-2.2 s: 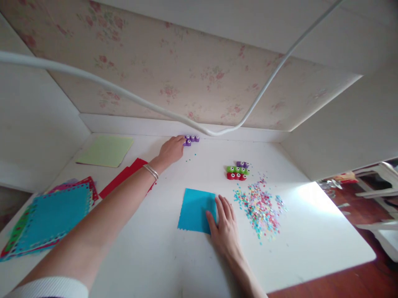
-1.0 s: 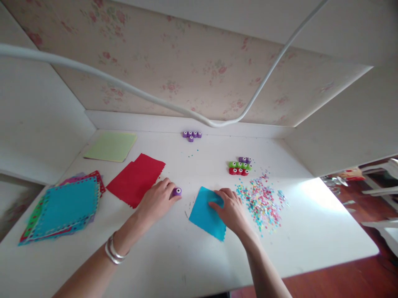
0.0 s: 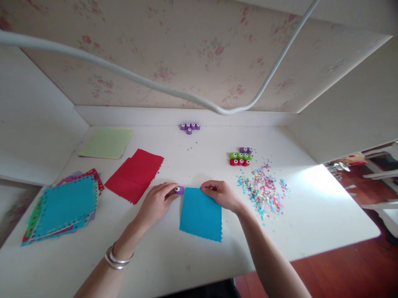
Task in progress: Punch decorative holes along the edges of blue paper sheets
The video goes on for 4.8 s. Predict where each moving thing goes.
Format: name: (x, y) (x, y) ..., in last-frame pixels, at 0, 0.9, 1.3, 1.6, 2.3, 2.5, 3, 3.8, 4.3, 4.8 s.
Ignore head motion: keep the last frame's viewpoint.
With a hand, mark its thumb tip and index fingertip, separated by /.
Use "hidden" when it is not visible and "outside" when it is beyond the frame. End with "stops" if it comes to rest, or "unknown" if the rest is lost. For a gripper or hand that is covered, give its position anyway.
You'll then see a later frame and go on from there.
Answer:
right hand: (204, 189)/(201, 193) (201, 191)/(198, 194) (202, 191)/(199, 195) (202, 191)/(199, 195) (203, 192)/(202, 186) (202, 204)/(198, 195) (197, 207)/(192, 194) stops

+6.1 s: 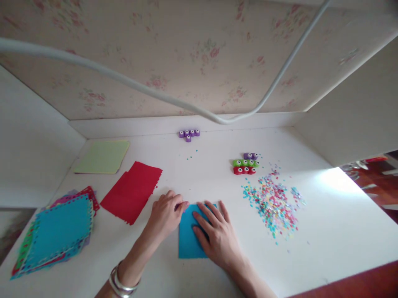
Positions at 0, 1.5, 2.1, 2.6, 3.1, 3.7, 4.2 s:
purple craft punch: (179, 206) (181, 211) (182, 210) (168, 207) (187, 232) (217, 214) (246, 156)
left hand: (186, 201)/(181, 209) (182, 213)/(185, 206) (184, 214)/(188, 208) (170, 210)/(174, 203) (186, 237)/(188, 216) (187, 241)/(192, 228) (186, 241)/(191, 231)
right hand: (198, 228)/(192, 214) (197, 231)/(193, 217) (197, 230)/(193, 217) (198, 230)/(194, 217) (201, 238)/(196, 219) (221, 218)/(217, 212) (245, 153)/(246, 153)

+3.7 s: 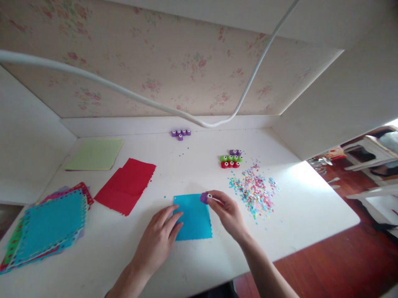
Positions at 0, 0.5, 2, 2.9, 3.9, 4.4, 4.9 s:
blue paper sheet: (193, 217) (193, 217) (193, 217) (204, 207) (198, 217) (197, 216) (195, 213)
purple craft punch: (206, 198) (230, 151) (227, 153) stops
purple craft punch: (180, 137) (180, 137) (178, 140) (175, 189) (178, 195) (179, 199) (179, 198)
left hand: (180, 224)/(184, 213) (179, 225)/(183, 217) (181, 224)/(186, 212) (176, 192)/(179, 182) (177, 199)/(178, 189) (179, 204)/(181, 193) (178, 203)/(179, 195)
right hand: (209, 200)/(206, 196) (230, 148)/(231, 149) (178, 142)/(175, 139) (202, 200)/(202, 187) (199, 200)/(195, 198) (197, 199)/(193, 197) (194, 209)/(189, 199)

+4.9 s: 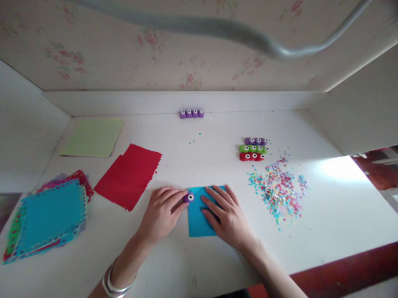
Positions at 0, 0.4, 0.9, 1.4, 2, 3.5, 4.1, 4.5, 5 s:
purple craft punch: (189, 198) (189, 193) (189, 192) (189, 194) (187, 195) (184, 206) (211, 187) (247, 140) (240, 141)
left hand: (187, 203)/(188, 193) (186, 200)/(188, 190) (186, 200)/(188, 190) (187, 202)/(187, 189) (196, 189)/(194, 191) (181, 206)/(182, 196) (180, 217)/(182, 202) (173, 219)/(177, 209) (172, 218)/(177, 211)
right hand: (207, 211)/(201, 199) (207, 211)/(200, 199) (207, 211)/(200, 199) (207, 211)/(200, 199) (207, 212)/(201, 200) (205, 212)/(200, 194) (216, 179)/(210, 174) (247, 134)/(246, 135) (240, 136)/(241, 134)

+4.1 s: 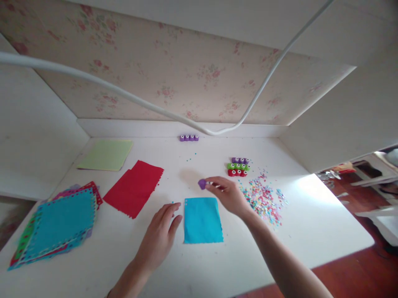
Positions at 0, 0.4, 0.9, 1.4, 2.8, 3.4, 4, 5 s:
blue paper sheet: (203, 220) (203, 220) (203, 220) (203, 220) (209, 224) (207, 231) stops
purple craft punch: (203, 184) (231, 157) (228, 159) stops
purple craft punch: (197, 137) (197, 137) (197, 137) (195, 138) (181, 211) stops
left hand: (180, 218)/(181, 206) (173, 222)/(177, 214) (172, 222)/(176, 216) (170, 220)/(176, 218) (182, 214)/(183, 206) stops
right hand: (207, 185)/(204, 182) (231, 154)/(232, 155) (227, 156)/(228, 155) (194, 141)/(193, 137) (208, 210)/(207, 203) (207, 206)/(204, 207) stops

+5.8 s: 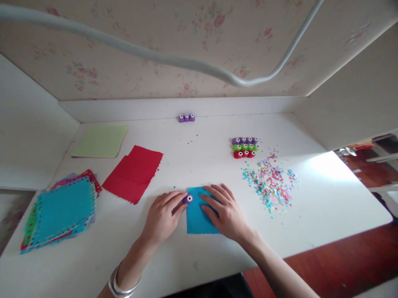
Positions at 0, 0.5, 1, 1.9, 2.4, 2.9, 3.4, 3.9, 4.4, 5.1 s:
purple craft punch: (188, 199) (189, 197) (188, 196) (186, 196) (168, 201) (187, 217) (214, 164) (256, 132) (251, 133) (249, 134)
left hand: (186, 204)/(188, 194) (185, 202)/(188, 193) (186, 204)/(186, 190) (193, 192)/(189, 199) (169, 200)/(170, 197) (184, 218)/(187, 200) (175, 221)/(175, 206) (173, 222)/(176, 211) (173, 220)/(177, 211) (172, 221)/(180, 213)
right hand: (206, 206)/(201, 197) (206, 207)/(199, 197) (207, 205)/(200, 196) (206, 207)/(200, 198) (206, 208)/(200, 199) (193, 222)/(183, 208) (215, 164)/(213, 161) (254, 131)/(258, 132) (249, 130)/(253, 129) (192, 122)/(190, 121)

